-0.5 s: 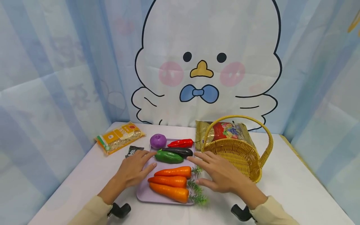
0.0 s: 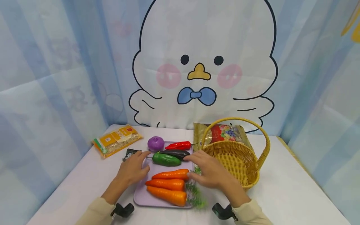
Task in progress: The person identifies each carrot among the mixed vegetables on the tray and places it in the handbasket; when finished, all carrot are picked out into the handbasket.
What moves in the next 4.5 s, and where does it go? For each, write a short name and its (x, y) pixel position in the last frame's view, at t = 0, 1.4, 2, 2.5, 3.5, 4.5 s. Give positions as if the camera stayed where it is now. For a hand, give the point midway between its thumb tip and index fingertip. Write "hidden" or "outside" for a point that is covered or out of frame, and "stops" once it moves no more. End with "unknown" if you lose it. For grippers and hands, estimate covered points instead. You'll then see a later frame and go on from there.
orange carrot with green leaves: (172, 174) (171, 173) (171, 172) (171, 171) (182, 161) (217, 152)
right hand: (186, 166) (183, 173) (180, 173) (181, 171) (194, 159) (227, 151)

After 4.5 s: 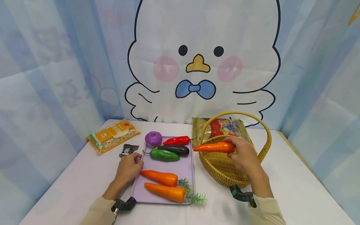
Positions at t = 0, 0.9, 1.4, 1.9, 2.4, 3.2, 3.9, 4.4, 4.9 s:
right hand: (227, 147) (233, 148) (234, 148) (238, 151) (236, 153) (234, 150) (228, 148) (209, 159) (207, 166)

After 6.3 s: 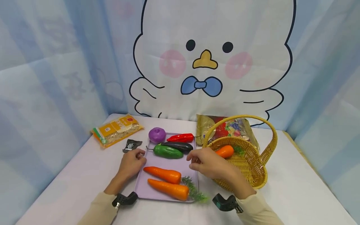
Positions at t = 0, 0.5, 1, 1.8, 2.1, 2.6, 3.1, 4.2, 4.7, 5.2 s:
orange carrot with green leaves: (164, 174) (164, 174) (162, 175) (161, 174) (161, 170) (162, 166) (177, 163) (212, 159) (225, 159) (227, 160)
right hand: (189, 164) (175, 170) (173, 176) (173, 175) (174, 171) (176, 169) (190, 165) (223, 159) (236, 157) (236, 159)

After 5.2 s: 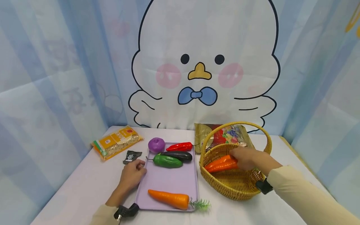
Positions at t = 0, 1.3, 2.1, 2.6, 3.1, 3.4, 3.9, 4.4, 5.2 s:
orange carrot with green leaves: (224, 165) (222, 169) (224, 173) stops
right hand: (234, 164) (233, 169) (233, 171) (234, 170) (238, 170) (229, 170) (218, 168) (206, 171) (189, 184)

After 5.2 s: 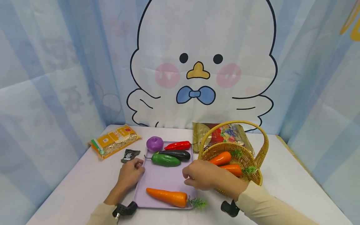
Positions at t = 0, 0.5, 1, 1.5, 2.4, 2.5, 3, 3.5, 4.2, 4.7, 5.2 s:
large light-orange carrot with green leaves: (169, 197) (169, 197) (167, 197) (166, 198) (170, 187) (171, 184) (189, 175) (211, 165) (222, 168) (226, 175) (224, 174)
right hand: (187, 182) (176, 195) (176, 200) (176, 202) (181, 188) (183, 185) (198, 175) (220, 165) (231, 166) (234, 174) (231, 175)

